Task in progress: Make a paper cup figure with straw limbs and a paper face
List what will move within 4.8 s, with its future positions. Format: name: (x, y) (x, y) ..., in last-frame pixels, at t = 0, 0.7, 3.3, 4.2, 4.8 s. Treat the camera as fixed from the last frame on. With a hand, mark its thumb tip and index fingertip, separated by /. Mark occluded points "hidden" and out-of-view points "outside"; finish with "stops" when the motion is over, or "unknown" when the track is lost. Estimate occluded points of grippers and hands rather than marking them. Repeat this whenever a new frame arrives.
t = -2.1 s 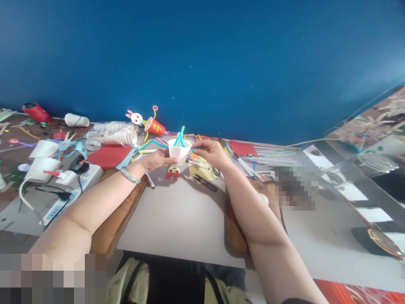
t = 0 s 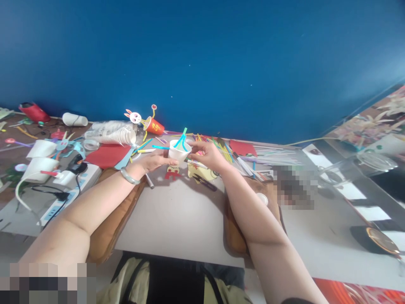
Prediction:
white paper cup with blue and green straws: (179, 153) (175, 161) (179, 151) (174, 146) (163, 153)
left hand: (178, 162)/(183, 156) (175, 169)/(181, 166) (179, 159)/(182, 145) (182, 154)/(180, 143) (168, 161)/(166, 157)
right hand: (187, 155)/(184, 144) (187, 157)/(183, 158) (178, 161)/(187, 137) (178, 158)/(191, 136) (186, 150)/(186, 136)

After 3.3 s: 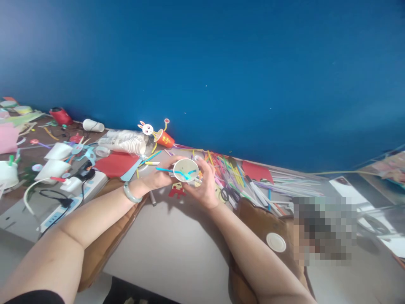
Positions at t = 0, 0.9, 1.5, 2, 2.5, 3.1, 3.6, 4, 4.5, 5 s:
white paper cup with blue and green straws: (185, 170) (181, 163) (169, 170) (187, 178) (192, 181) (195, 185) (195, 186) (189, 193) (187, 195) (185, 193)
left hand: (185, 179)/(189, 164) (189, 174)/(188, 161) (173, 180)/(172, 174) (194, 184)/(194, 180) (192, 189)/(192, 187) (194, 192)/(194, 191) (188, 179)/(188, 166) (187, 183)/(187, 180) (187, 183)/(187, 185) (186, 181)/(185, 178)
right hand: (183, 180)/(196, 157) (184, 176)/(200, 156) (193, 168)/(195, 153) (199, 188)/(212, 169) (197, 193)/(206, 173) (190, 195)/(200, 179) (190, 196)/(199, 179) (187, 201)/(192, 183) (184, 204)/(189, 185) (185, 199)/(196, 179)

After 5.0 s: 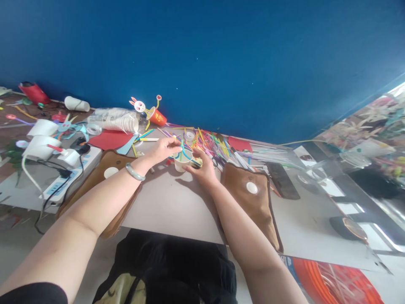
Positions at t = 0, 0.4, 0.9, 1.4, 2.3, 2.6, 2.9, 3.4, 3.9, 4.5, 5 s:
white paper cup with blue and green straws: (182, 160) (183, 166) (183, 169) (185, 169) (188, 170) (188, 171) (189, 173) (187, 173) (192, 167) (190, 159) (197, 154)
left hand: (183, 149)/(181, 148) (186, 153)/(185, 152) (188, 154)/(187, 151) (189, 154)/(187, 154) (190, 156)/(188, 153) (194, 159)/(190, 156) (193, 161)/(190, 157) (194, 160)/(189, 159) (188, 162)/(187, 146) (185, 158)/(184, 152) (181, 144)/(180, 141)
right hand: (182, 166)/(190, 149) (188, 159)/(189, 161) (188, 158)/(188, 162) (187, 160)/(188, 162) (191, 157)/(191, 155) (191, 157)/(192, 160) (192, 157)/(192, 161) (191, 158)/(193, 162) (197, 154)/(197, 157) (194, 159)/(200, 145) (194, 159)/(203, 143)

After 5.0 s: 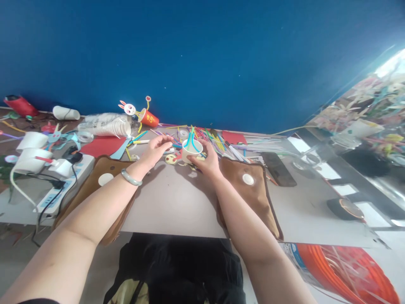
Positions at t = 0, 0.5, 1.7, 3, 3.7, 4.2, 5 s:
white paper cup with blue and green straws: (191, 151) (186, 154) (184, 158) (183, 159) (184, 162) (182, 159) (180, 152)
left hand: (173, 143)/(173, 140) (178, 148)/(177, 146) (180, 155)/(178, 152) (183, 156)/(181, 156) (180, 158)/(181, 161) (179, 157)/(179, 156) (177, 146)/(172, 144)
right hand: (189, 157)/(196, 140) (185, 163)/(190, 143) (184, 165)/(185, 146) (183, 167)/(184, 150) (183, 169)/(181, 152) (181, 167)/(186, 146) (182, 160)/(189, 148)

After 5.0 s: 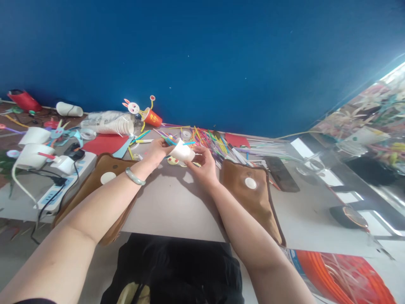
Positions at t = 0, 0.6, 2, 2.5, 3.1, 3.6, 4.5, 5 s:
white paper cup with blue and green straws: (183, 153) (179, 148) (188, 150) (187, 151) (198, 143) (195, 144) (196, 144) (198, 143)
left hand: (180, 147)/(175, 145) (181, 149)/(180, 146) (178, 141)/(177, 141) (180, 145)/(174, 143) (169, 137)/(171, 135) (181, 143)/(183, 147) (182, 147)/(175, 152) (176, 139)/(180, 147)
right hand: (185, 162)/(193, 149) (186, 161)/(191, 148) (190, 157)/(193, 157) (190, 157)/(193, 158) (196, 153)/(198, 151) (194, 154)/(198, 155) (196, 152)/(199, 154) (197, 152)/(200, 154)

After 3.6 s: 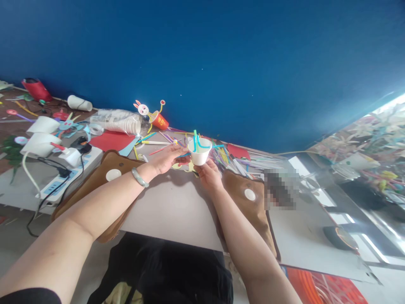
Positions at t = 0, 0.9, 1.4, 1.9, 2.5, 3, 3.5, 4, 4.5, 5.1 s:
white paper cup with blue and green straws: (200, 151) (203, 151) (204, 150) (193, 152) (189, 152) (196, 175) (197, 173) (198, 169) (195, 172) (194, 174)
left hand: (188, 148)/(189, 152) (190, 152)/(182, 157) (184, 145)/(186, 152) (198, 166)/(198, 159) (194, 159)/(195, 156) (194, 185)/(191, 185) (199, 178)/(200, 178) (196, 176)/(200, 165) (192, 166)/(194, 160) (190, 163)/(190, 167)
right hand: (198, 160)/(202, 161) (201, 159)/(204, 161) (202, 159)/(204, 161) (194, 163)/(194, 164) (194, 161)/(196, 161) (203, 161)/(202, 163) (206, 161)/(205, 163) (205, 159)/(204, 161) (197, 162)/(200, 167) (195, 161)/(200, 168)

